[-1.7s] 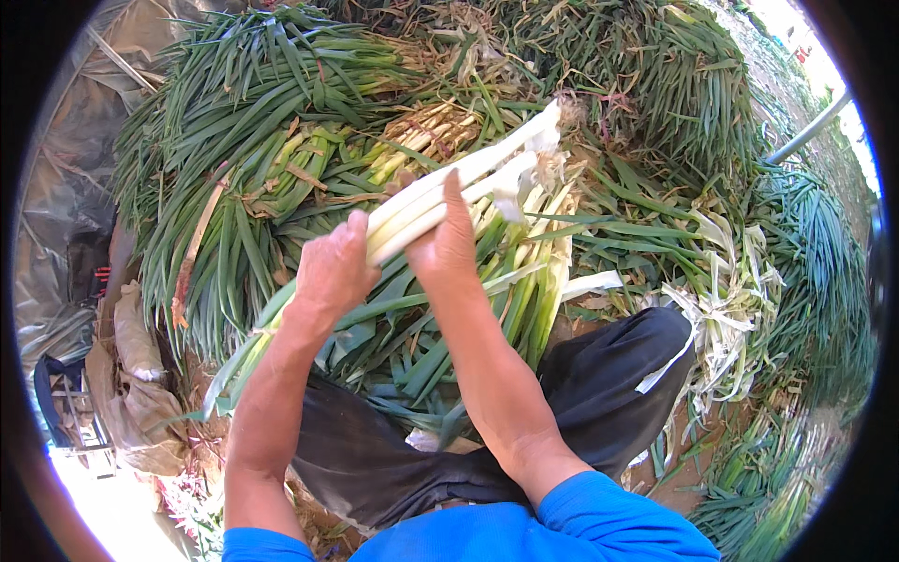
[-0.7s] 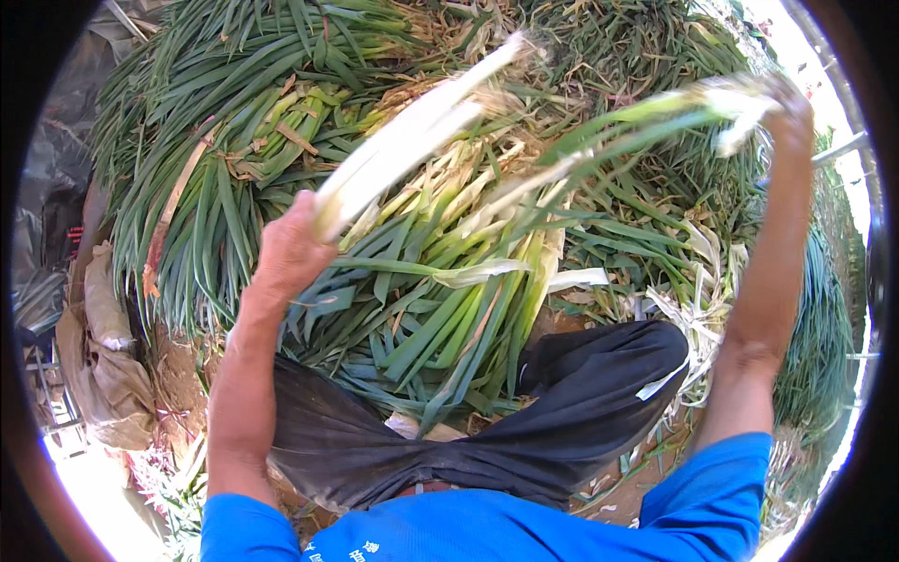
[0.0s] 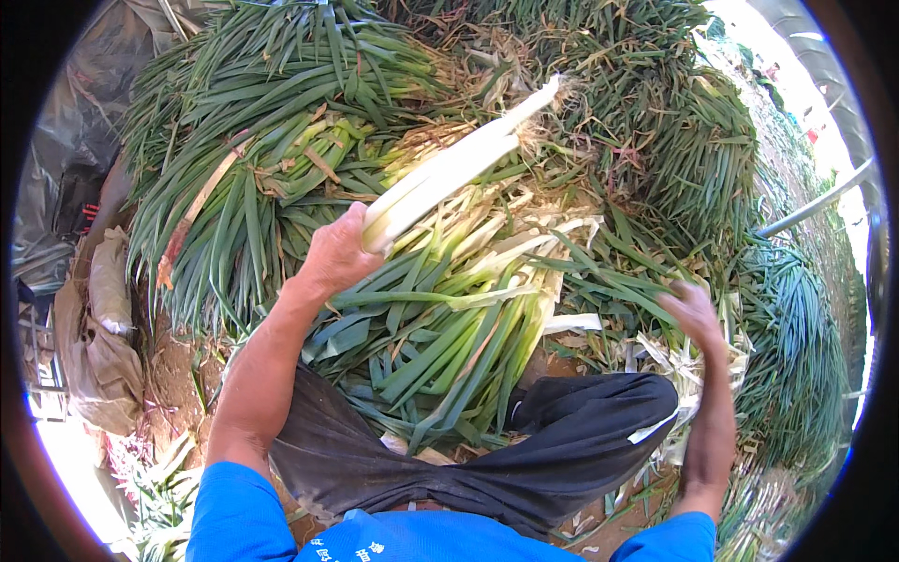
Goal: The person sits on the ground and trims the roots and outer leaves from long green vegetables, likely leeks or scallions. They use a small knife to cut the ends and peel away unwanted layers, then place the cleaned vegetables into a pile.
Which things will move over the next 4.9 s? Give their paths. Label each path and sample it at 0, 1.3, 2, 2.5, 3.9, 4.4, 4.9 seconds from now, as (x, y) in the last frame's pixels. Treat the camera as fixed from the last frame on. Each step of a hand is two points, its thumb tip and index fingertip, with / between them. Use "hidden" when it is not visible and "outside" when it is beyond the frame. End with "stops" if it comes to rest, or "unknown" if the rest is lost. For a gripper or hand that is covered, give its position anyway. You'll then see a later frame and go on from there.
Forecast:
bunch of long white-stemmed leeks: (377, 228) (398, 227) (334, 198) (318, 197) (495, 232) (540, 231) (384, 329)
left hand: (380, 252)/(365, 224) (424, 239)/(424, 206) (365, 203)/(339, 193) (348, 197)/(323, 194) (619, 262)/(618, 243) (567, 330)/(555, 326) (415, 343)/(415, 335)
right hand: (661, 298)/(672, 290) (437, 184)/(433, 187) (292, 331)/(325, 334) (333, 335)/(335, 351) (660, 267)/(661, 248) (610, 376)/(612, 364) (407, 370)/(407, 377)

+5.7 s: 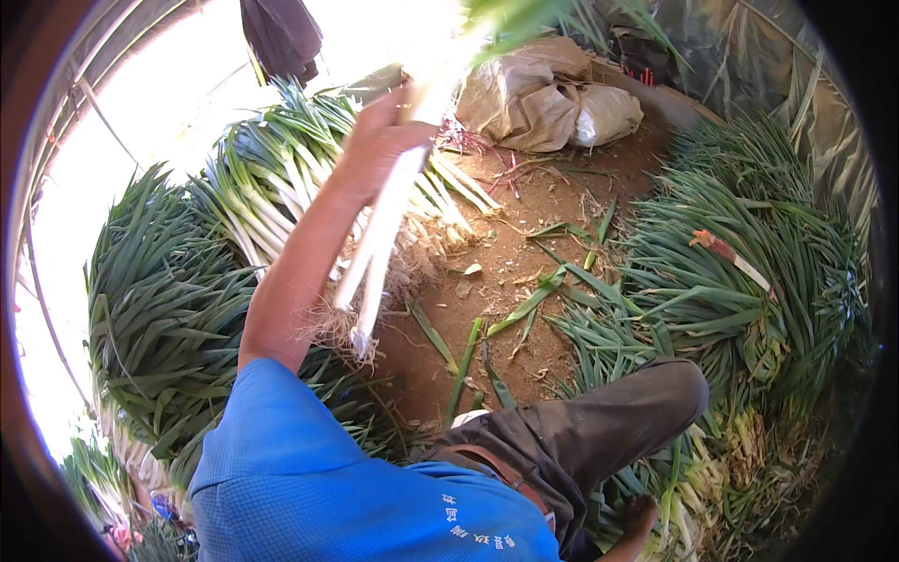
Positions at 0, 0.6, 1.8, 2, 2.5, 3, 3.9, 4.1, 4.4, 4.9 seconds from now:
bunch of long white-stemmed leeks: (428, 105) (320, 197) hidden hidden hidden hidden hidden hidden hidden hidden
pair of long leeks: hidden hidden hidden (660, 514) (653, 518) (699, 499) (685, 502) (675, 511) (715, 510) (780, 468)
left hand: (439, 136)/(435, 106) (346, 211)/(323, 196) (743, 452)/(747, 439) (740, 460)/(744, 447) (721, 481)/(728, 471) (697, 486)/(700, 472) (692, 485)/(679, 486) (679, 495)/(674, 487) (722, 525)/(737, 513) (775, 494)/(782, 493)
right hand: (633, 501)/(638, 500) (626, 504)/(626, 509) (689, 475)/(689, 472) (687, 497)/(690, 500) (656, 520)/(649, 525) (699, 503)/(693, 501) (684, 519)/(684, 508) (682, 512)/(685, 502) (720, 500)/(720, 494) (744, 508)/(748, 489)

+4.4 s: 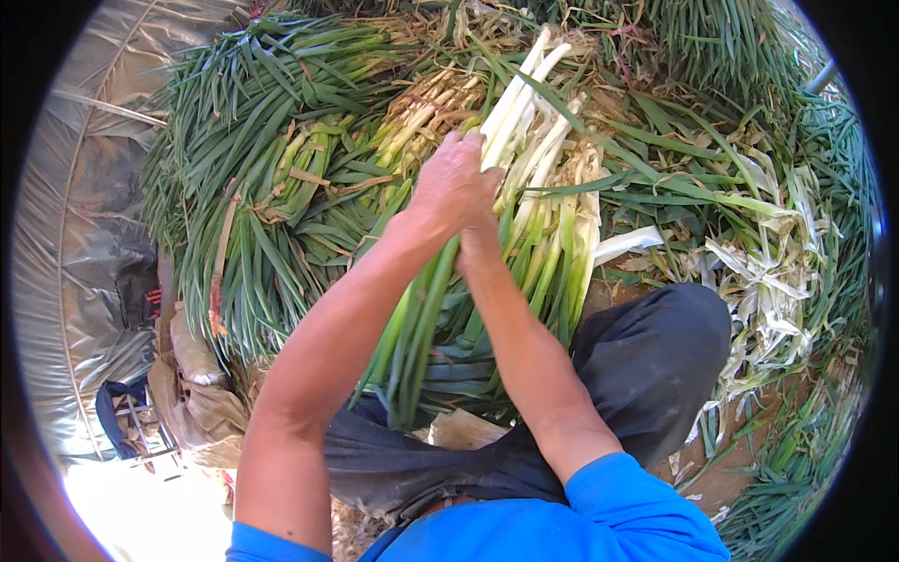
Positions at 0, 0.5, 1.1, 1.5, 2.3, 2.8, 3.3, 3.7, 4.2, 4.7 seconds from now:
pair of long leeks: (466, 197) (352, 138) (370, 289) (319, 262) (336, 256) (336, 254) (340, 240) (365, 211) (461, 228) (459, 272)
leek with ragged white skin: hidden hidden hidden (493, 229) (489, 217) (498, 210) (455, 207) (459, 184) (402, 259) (414, 313)
bunch of outer leek leaves: hidden (463, 134) (542, 192) (767, 111) (713, 165) (713, 165) (713, 165) (713, 165) (713, 165) hidden
left hand: (489, 168)/(469, 140) (407, 97)/(411, 71) (366, 303)/(370, 285) (320, 273)/(317, 258) (343, 245)/(334, 242) (340, 247)/(332, 240) (343, 239)/(336, 234) (382, 215)/(376, 212) (492, 264)/(480, 194) (471, 309)/(495, 260)
right hand: (454, 189)/(453, 184) (433, 168)/(419, 155) (609, 120)/(603, 110) unknown

